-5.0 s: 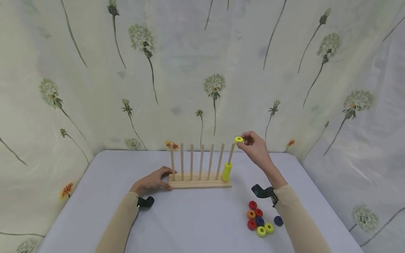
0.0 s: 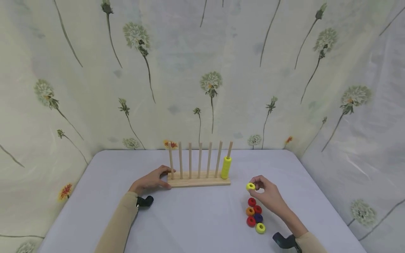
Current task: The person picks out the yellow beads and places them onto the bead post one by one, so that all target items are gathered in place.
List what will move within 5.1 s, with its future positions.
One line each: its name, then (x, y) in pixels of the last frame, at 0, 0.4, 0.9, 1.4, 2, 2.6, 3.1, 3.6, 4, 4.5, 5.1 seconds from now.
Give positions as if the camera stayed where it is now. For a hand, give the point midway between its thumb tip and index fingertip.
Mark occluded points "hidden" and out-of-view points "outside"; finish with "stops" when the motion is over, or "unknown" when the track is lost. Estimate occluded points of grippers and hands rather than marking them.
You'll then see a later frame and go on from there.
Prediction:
yellow bead: (251, 186) (243, 158) (237, 137) (232, 137) (229, 146) (228, 156) stops
right hand: (256, 184) (250, 158) (243, 138) (238, 138) (238, 141) (242, 143) (259, 180) (269, 213) (267, 225) (266, 224) (266, 221)

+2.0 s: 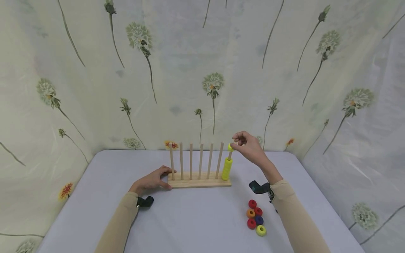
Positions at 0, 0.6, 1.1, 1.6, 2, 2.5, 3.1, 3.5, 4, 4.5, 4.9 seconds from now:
yellow bead: (230, 148) (230, 157) stops
yellow bead: (261, 230) (261, 230) (261, 230) (261, 230) (261, 230) (261, 230) (262, 227) (258, 202) (246, 155) (236, 138) (233, 140)
right hand: (239, 142) (244, 144) (260, 182) (270, 215) (268, 227) (267, 226) (267, 223) (263, 198) (253, 154) (243, 139) (240, 140)

